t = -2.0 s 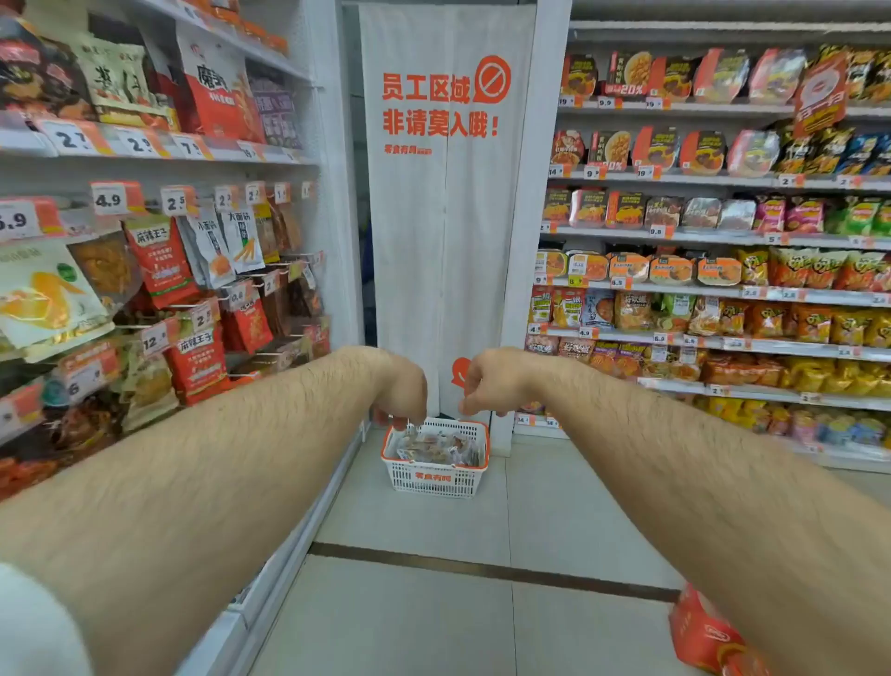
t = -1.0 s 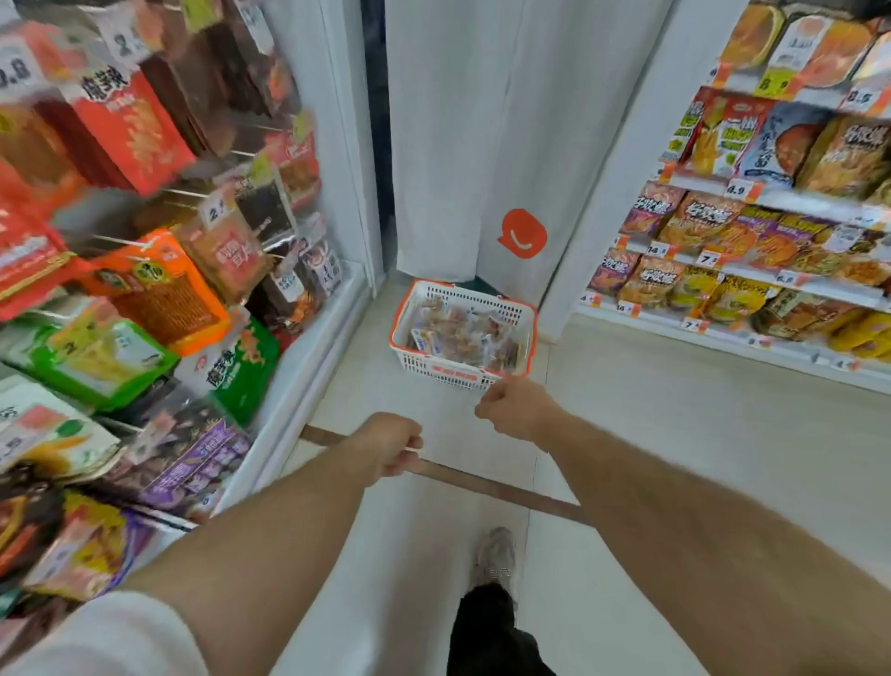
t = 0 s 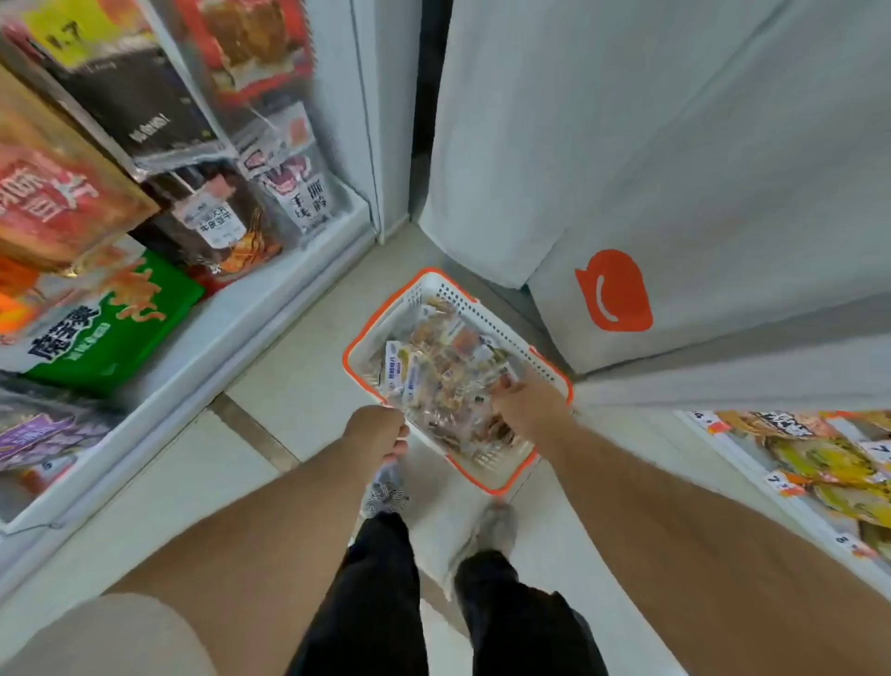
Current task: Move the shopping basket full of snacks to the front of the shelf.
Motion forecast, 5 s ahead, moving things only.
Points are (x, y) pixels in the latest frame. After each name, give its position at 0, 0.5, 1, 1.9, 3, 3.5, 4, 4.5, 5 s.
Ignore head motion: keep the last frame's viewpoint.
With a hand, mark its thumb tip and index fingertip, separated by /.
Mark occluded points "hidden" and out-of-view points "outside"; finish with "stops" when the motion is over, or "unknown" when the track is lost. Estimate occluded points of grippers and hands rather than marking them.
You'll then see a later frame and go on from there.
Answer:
white shopping basket with orange handles: (457, 382) (452, 386) (449, 387) (482, 473) outside outside outside outside outside
white and blue fish fillet packet: (397, 367) (397, 367) (402, 361) (512, 390) outside outside outside outside outside
white and blue fish fillet packet: hidden hidden (408, 385) (483, 407) outside outside outside outside outside
clear squid snack packet: hidden hidden (445, 373) (506, 451) outside outside outside outside outside
clear squid snack packet: hidden hidden (449, 403) (472, 459) outside outside outside outside outside
left hand: (393, 426)/(401, 422) (427, 405)/(415, 420) (423, 408)/(411, 421) (466, 424)/(442, 415) outside outside outside outside outside
right hand: (502, 410)/(506, 413) (482, 361)/(504, 335) (490, 342)/(504, 334) (567, 519)/(565, 535) outside outside outside outside outside

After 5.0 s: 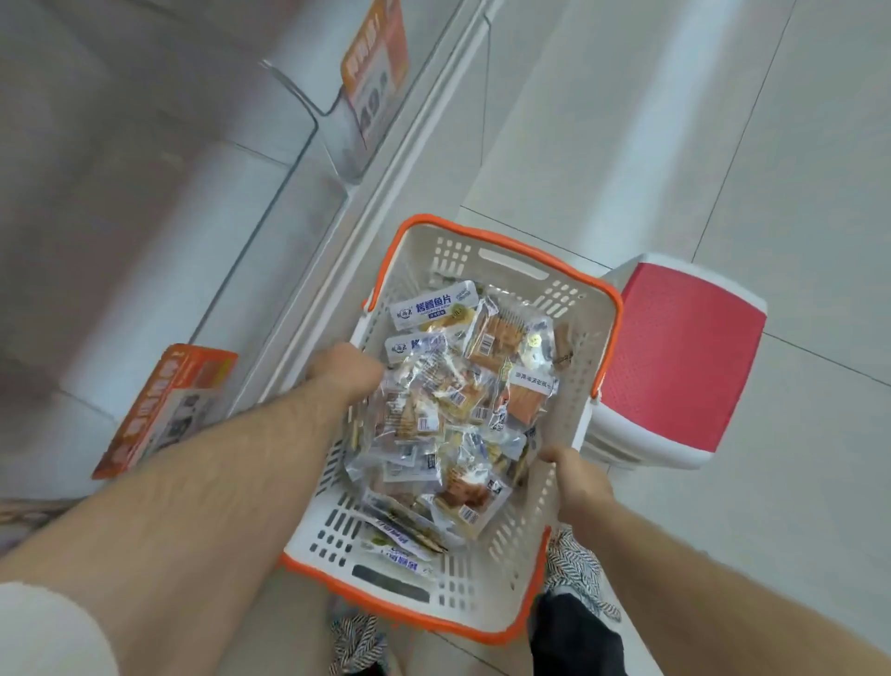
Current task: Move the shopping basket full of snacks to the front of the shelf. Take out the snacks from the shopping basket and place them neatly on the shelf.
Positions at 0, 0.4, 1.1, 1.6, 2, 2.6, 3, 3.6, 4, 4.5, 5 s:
white shopping basket with orange handles: (457, 425) (463, 406) (457, 394) (481, 332) (494, 304) stops
small white stool with red seat: (678, 362) (678, 362) (678, 362) (678, 362) (678, 362) (670, 357) (687, 398) (661, 413) (661, 413) (661, 413) hidden
white and blue fish fillet packet: (436, 311) (447, 303) (446, 298) (470, 244) (482, 220) (480, 219) (480, 219) (480, 219) (480, 219) (480, 219) (485, 224)
white and blue fish fillet packet: (423, 347) (439, 337) (440, 329) (462, 274) (473, 252) stops
clear squid snack packet: (466, 392) (465, 375) (458, 362) (483, 308) (493, 282) stops
clear squid snack packet: (411, 415) (418, 394) (412, 388) (437, 327) (447, 304) (458, 304) stops
left hand: (366, 368)/(358, 373) (384, 351)/(379, 345) (369, 498)/(371, 506) (391, 440)/(392, 436) (411, 416)/(408, 414) (515, 374)/(503, 360) (553, 370)/(528, 352) (486, 290)/(474, 275) (486, 247)/(485, 245) (451, 269)/(439, 262) (441, 263)/(429, 253)
right hand: (540, 451)/(545, 467) (535, 440)/(541, 453) (527, 519)/(533, 507) (544, 440)/(549, 438) (537, 409)/(549, 414) (605, 388)/(612, 327) (619, 432)/(633, 371) (580, 232)/(589, 239) (572, 166)/(576, 177) (492, 204)/(483, 199) (473, 237)/(462, 235)

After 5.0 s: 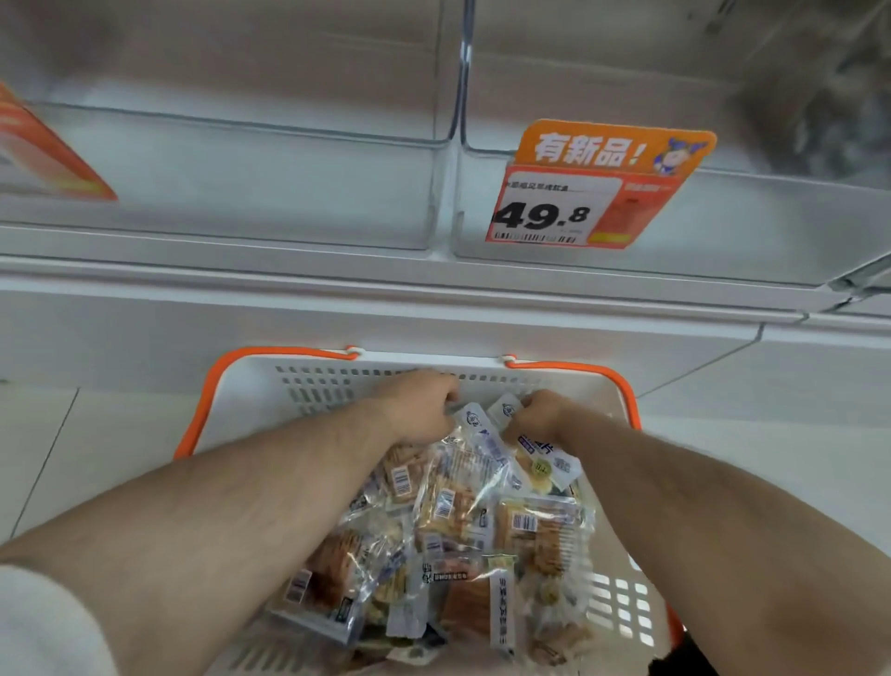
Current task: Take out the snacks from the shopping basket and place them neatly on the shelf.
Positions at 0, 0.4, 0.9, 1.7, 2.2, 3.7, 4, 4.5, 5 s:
white and blue fish fillet packet: (532, 452) (534, 454) (536, 430) (435, 283) (184, 41) outside outside stops
left hand: (450, 417)/(459, 398) (453, 436)/(464, 412) (480, 408)/(471, 354) (375, 270)/(382, 249) outside outside outside outside (129, 88)/(133, 30)
right hand: (508, 443)/(507, 429) (513, 439)/(514, 434) (532, 401)/(544, 402) (483, 312)/(481, 296) (247, 56)/(240, 58) outside outside outside outside

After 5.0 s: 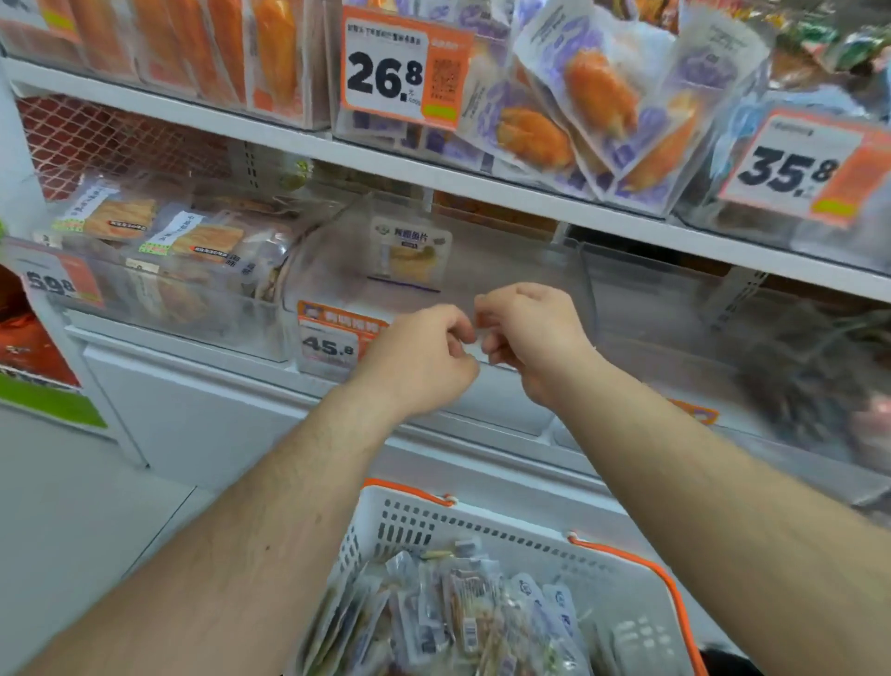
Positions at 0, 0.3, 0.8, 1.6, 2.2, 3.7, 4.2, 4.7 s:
white and blue fish fillet packet: (532, 613) (532, 613) (534, 609) (518, 533) (442, 382) (412, 259) (408, 256) (406, 254)
left hand: (466, 355)/(478, 338) (486, 494)/(499, 488) (509, 543)/(509, 536) (501, 514)/(492, 462) (423, 368)/(432, 357) (346, 254)/(332, 246) (355, 260)/(338, 249) (352, 259)/(334, 246)
right hand: (480, 314)/(477, 316) (505, 480)/(510, 491) (548, 616)/(553, 628) (542, 490)/(555, 497) (494, 382)/(516, 363) (415, 276)/(438, 274) (406, 263)/(440, 266) (413, 272)/(440, 281)

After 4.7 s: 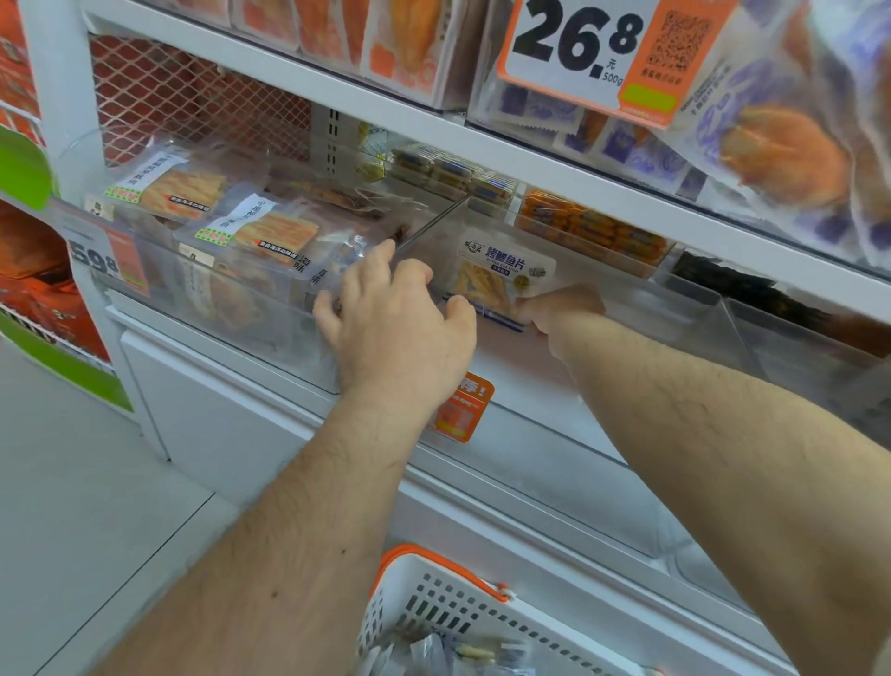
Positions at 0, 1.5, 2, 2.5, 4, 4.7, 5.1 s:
clear squid snack packet: outside outside outside (741, 649) (745, 385) stops
left hand: (454, 287)/(430, 264) outside/(524, 675) (621, 640)/(604, 646) (711, 621)/(712, 603) (784, 470)/(745, 442) stops
right hand: (505, 302)/(534, 317) outside outside (871, 650)/outside (747, 369)/(748, 373) (746, 355)/(742, 368) (749, 346)/(749, 328)

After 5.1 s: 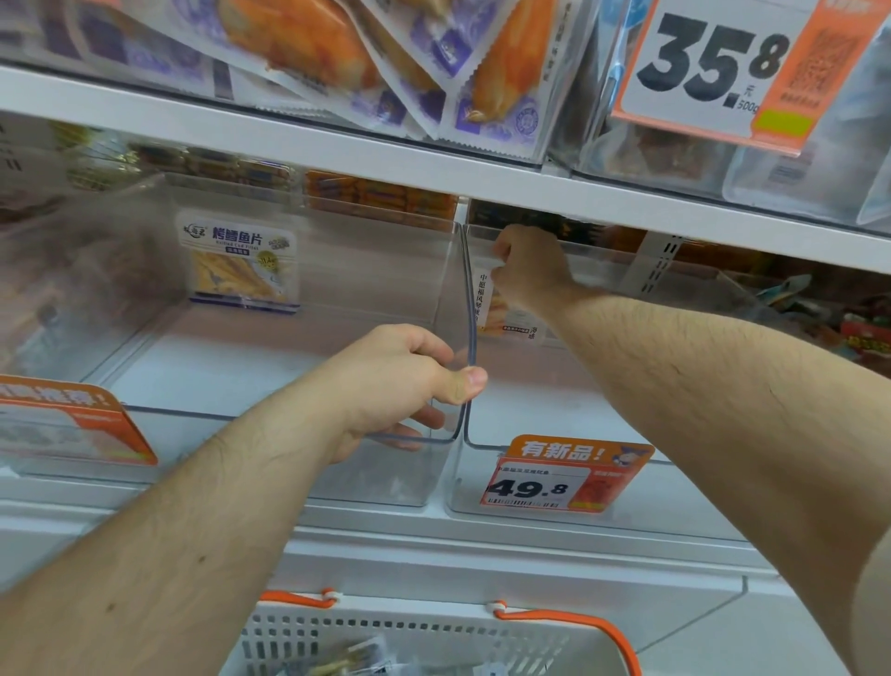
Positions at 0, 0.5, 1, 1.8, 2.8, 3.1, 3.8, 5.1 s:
clear squid snack packet: outside outside outside outside (424, 637) (453, 660) (549, 512) (516, 309)
left hand: (486, 373)/(466, 358) (486, 365)/(452, 318) (393, 639)/(406, 608) outside (387, 619)/(370, 593) (443, 644)/(426, 606) (481, 526)/(480, 516) (482, 403)/(442, 424)
right hand: (501, 267)/(497, 249) (514, 255)/(502, 261) (419, 515)/(406, 530) outside (568, 582)/(510, 587) (442, 657)/(450, 630) (570, 471)/(606, 520) (509, 288)/(516, 294)

